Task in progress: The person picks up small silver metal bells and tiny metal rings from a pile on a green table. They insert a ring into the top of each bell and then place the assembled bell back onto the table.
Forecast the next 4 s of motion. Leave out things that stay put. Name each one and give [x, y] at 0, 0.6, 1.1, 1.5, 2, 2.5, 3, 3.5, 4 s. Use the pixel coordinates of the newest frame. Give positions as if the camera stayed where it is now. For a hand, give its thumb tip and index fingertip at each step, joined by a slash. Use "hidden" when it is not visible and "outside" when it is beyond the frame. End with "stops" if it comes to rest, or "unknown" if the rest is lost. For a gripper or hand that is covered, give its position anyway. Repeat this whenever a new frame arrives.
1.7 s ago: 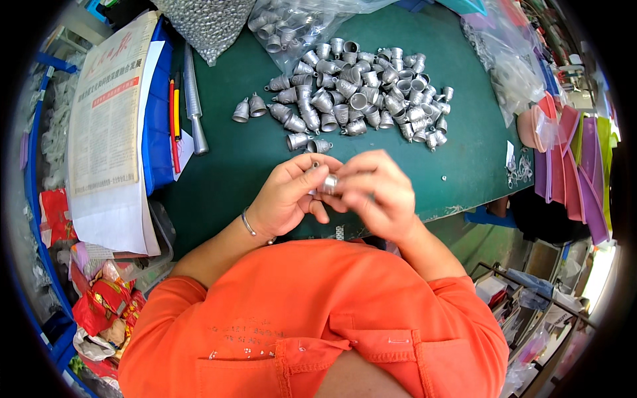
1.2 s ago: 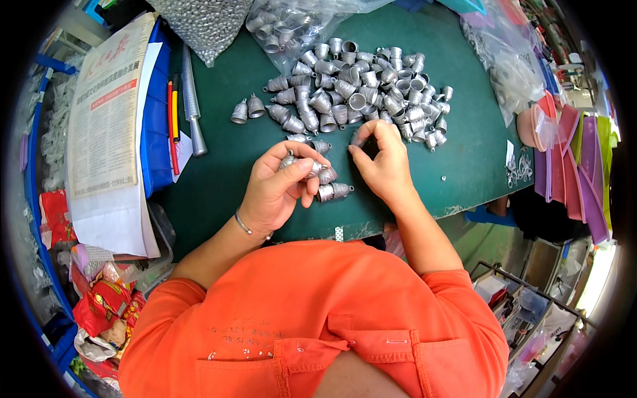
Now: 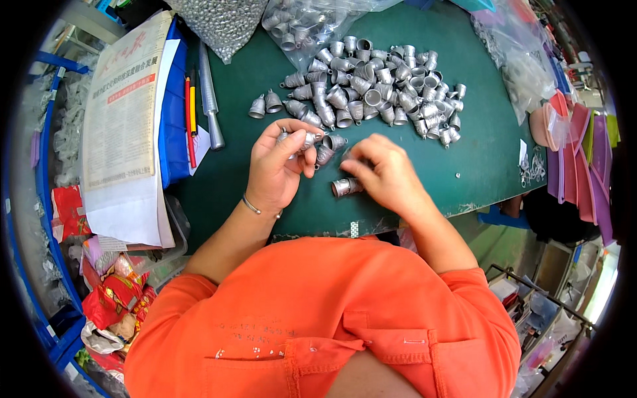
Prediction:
bunch of silver bells: [301, 140] [300, 143] [300, 144] [301, 144] [302, 142] [302, 145] [300, 138] [284, 133] [289, 137]
silver bell: [340, 187] [340, 187] [340, 187] [340, 187] [340, 187] [340, 187] [340, 187] [329, 187] [370, 176]
silver bell: [356, 185] [356, 185] [356, 185] [356, 185] [362, 166] [377, 162] outside hidden hidden
silver bell: hidden [356, 139] [379, 154] [401, 155] [398, 160] [395, 165] [423, 3] hidden hidden
left hand: [296, 131]/[305, 126] [298, 133]/[306, 131] [298, 135]/[306, 132] [298, 135]/[306, 132] [297, 134]/[305, 129] [299, 136]/[305, 134] [296, 129]/[303, 128] [274, 119]/[285, 118] [280, 123]/[290, 119]
right hand: [348, 166]/[359, 161] [359, 151]/[364, 132] [375, 168]/[376, 148] [414, 158]/[389, 136] [360, 180]/[363, 160] [377, 170]/[370, 154] outside [335, 200]/[329, 180] [379, 176]/[366, 162]

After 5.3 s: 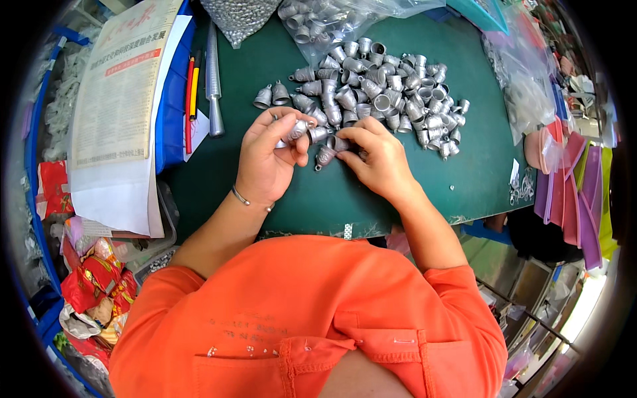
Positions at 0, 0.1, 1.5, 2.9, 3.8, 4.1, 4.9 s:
bunch of silver bells: [295, 129] [294, 129] [435, 246] hidden hidden hidden hidden
left hand: [285, 115]/[295, 110] [286, 115]/[296, 111] outside [312, 121]/[292, 86] [369, 193]/[369, 121] [368, 189]/[375, 122] [368, 179]/[376, 117]
right hand: [347, 153]/[345, 134] [348, 154]/[347, 136] [450, 237]/[445, 220] [314, 169]/[306, 153] [373, 139]/[387, 110] [383, 163]/[394, 133] [384, 168]/[402, 135]

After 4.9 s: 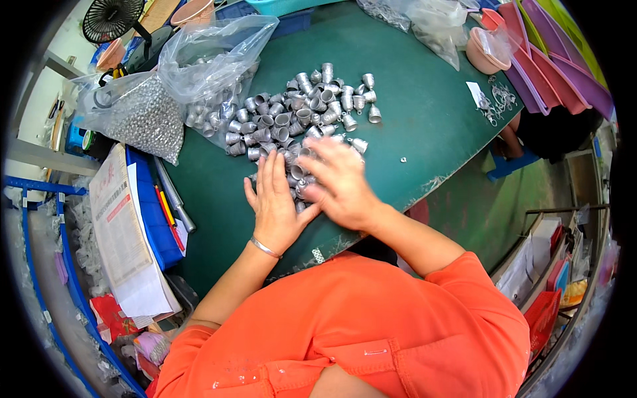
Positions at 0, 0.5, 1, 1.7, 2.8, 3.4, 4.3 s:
silver bell: hidden hidden hidden hidden [373, 137] [370, 160] [370, 173]
left hand: [318, 204]/[282, 156] [312, 198]/[288, 158] [312, 207]/[289, 164] [134, 397]/outside [300, 187]/[328, 201] [306, 196]/[328, 208] [308, 198]/[327, 210]
right hand: [311, 190]/[309, 156] [301, 191]/[305, 160] [407, 161]/[406, 156] [322, 79]/[311, 77] [371, 139]/[368, 118] [377, 167]/[370, 145] [377, 165]/[360, 164]

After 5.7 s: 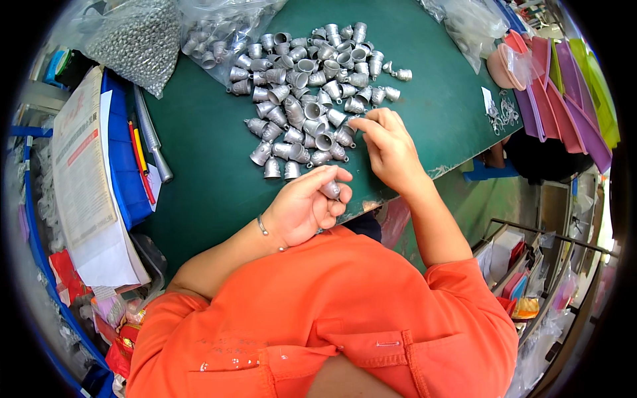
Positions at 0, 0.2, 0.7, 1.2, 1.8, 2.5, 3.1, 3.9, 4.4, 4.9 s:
silver bell: [330, 189] [335, 188] [347, 201] [332, 202] hidden hidden hidden hidden hidden hidden
silver bell: [349, 126] [352, 125] [378, 143] [345, 187] [337, 207] stops
silver bell: [344, 138] [344, 138] [344, 138] [344, 138] [358, 146] [377, 140] [392, 136] hidden hidden [389, 150]
silver bell: hidden hidden [356, 108] [356, 108] [356, 108] [356, 108] [373, 122] [325, 199] [321, 202] [322, 204]
silver bell: [336, 117] [336, 117] [336, 117] [336, 117] [336, 117] [336, 117] [336, 117] [335, 114] [363, 122] [374, 133]
left hand: [328, 170]/[345, 176] [336, 178]/[346, 181] [349, 198]/[354, 187] [331, 168]/[356, 182] [336, 194]/[344, 191] [333, 193]/[341, 189] [334, 193]/[342, 190] [333, 184]/[344, 189] stops
right hand: [367, 138]/[358, 127] [362, 132]/[361, 116] [388, 150]/[369, 131] [360, 173]/[348, 156] [357, 155]/[365, 123] [374, 125]/[374, 117] [373, 132]/[368, 113] [346, 124]/[346, 111] [361, 126]/[374, 123] [371, 144]/[370, 120]

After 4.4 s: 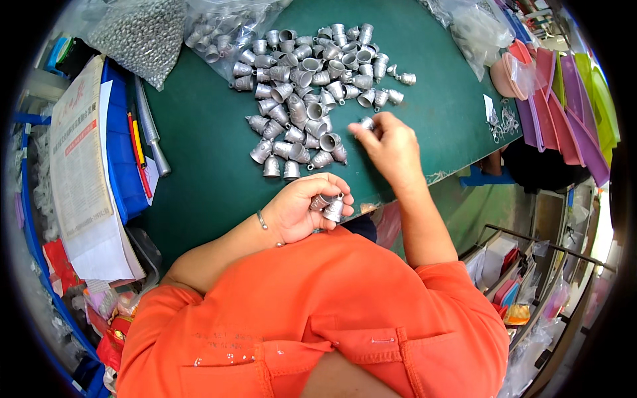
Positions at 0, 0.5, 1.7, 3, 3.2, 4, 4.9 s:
silver bell: [333, 209] [334, 210] [338, 216] [339, 226] [336, 227] [338, 226] hidden
silver bell: [365, 124] [377, 137] hidden hidden hidden hidden hidden
silver bell: [329, 141] [329, 141] [359, 138] [337, 212] [334, 214] [336, 212] [325, 217]
silver bell: [339, 153] [339, 153] [339, 153] [339, 153] [343, 155] [367, 168] [338, 205]
silver bell: [321, 160] [321, 160] [321, 160] [321, 160] [321, 160] [321, 160] [345, 140]
left hand: [332, 186]/[342, 189] [333, 188]/[343, 191] [337, 197]/[344, 198] [332, 178]/[352, 196] [331, 183]/[345, 202] [332, 176]/[357, 194] [333, 187]/[344, 195]
right hand: [362, 128]/[376, 125] [373, 148]/[373, 123] [356, 147]/[357, 128] [357, 161]/[360, 148] [345, 164]/[348, 148] [386, 163]/[359, 150] [361, 147]/[350, 140]

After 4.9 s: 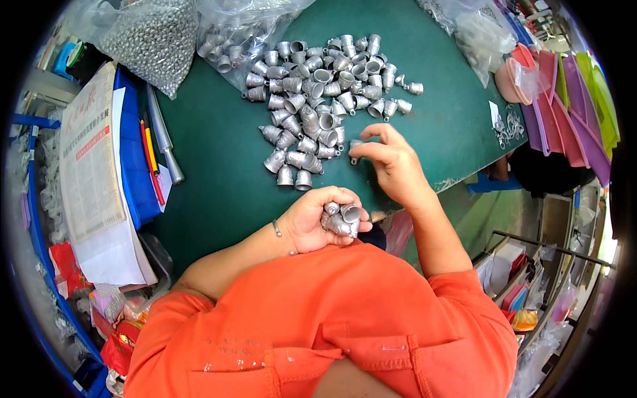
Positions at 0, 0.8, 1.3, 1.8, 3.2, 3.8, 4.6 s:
silver bell: [355, 149] [374, 157] [381, 159] [402, 114] [433, 141] hidden hidden
silver bell: [403, 105] [403, 105] [403, 105] [403, 105] [403, 105] [411, 115] [423, 131]
right hand: [371, 156]/[360, 149] [367, 172]/[370, 148] [377, 172]/[380, 149] [404, 113]/[396, 111] [443, 131]/[430, 110] [411, 116]/[415, 107] [437, 130]/[413, 115]

